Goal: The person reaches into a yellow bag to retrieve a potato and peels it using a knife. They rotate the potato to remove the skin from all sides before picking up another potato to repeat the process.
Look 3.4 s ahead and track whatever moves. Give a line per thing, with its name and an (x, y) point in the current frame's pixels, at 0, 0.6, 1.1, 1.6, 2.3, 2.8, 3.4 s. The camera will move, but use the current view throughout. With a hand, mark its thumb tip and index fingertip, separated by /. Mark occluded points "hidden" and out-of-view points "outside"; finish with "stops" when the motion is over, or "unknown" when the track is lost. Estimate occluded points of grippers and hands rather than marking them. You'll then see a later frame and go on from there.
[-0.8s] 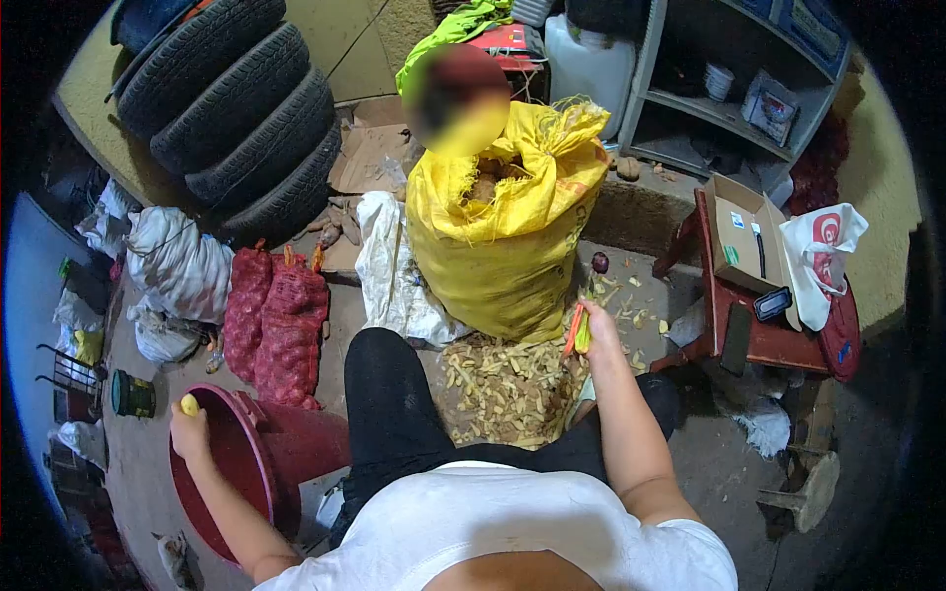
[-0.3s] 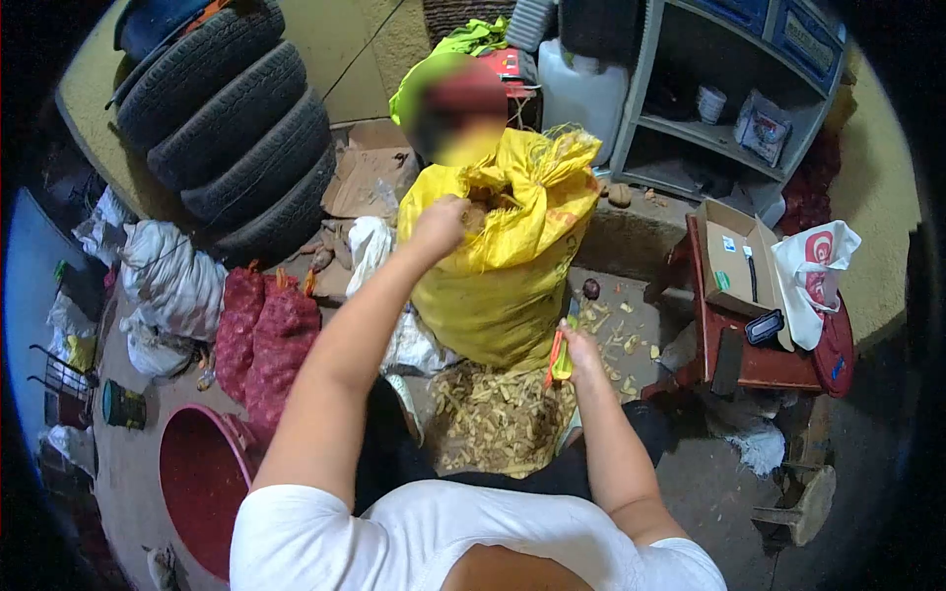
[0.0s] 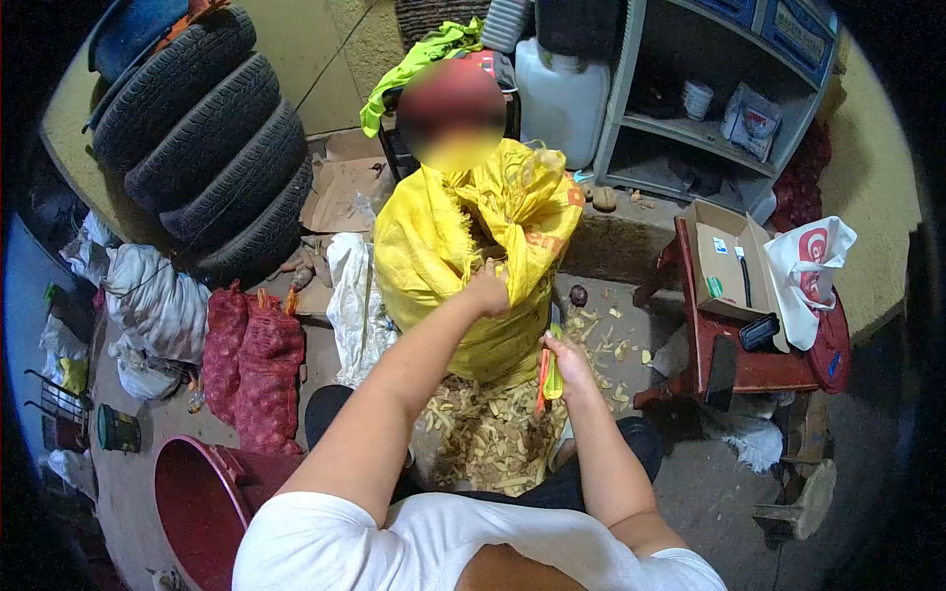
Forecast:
large brown potato: hidden hidden (444, 248) (486, 387) (510, 410) (508, 412) (513, 455)
left hand: (497, 288)/(501, 269) (473, 263)/(482, 253) (413, 243)/(439, 239) (463, 379)/(492, 373) (505, 389)/(522, 395) (503, 393)/(519, 397) (515, 435)/(529, 428)
right hand: (547, 334)/(540, 337) (538, 340)/(532, 345) (542, 340)/(536, 350) (561, 328)/(551, 348) (544, 344)/(550, 352) (533, 349)/(541, 361) (564, 340)/(567, 351)

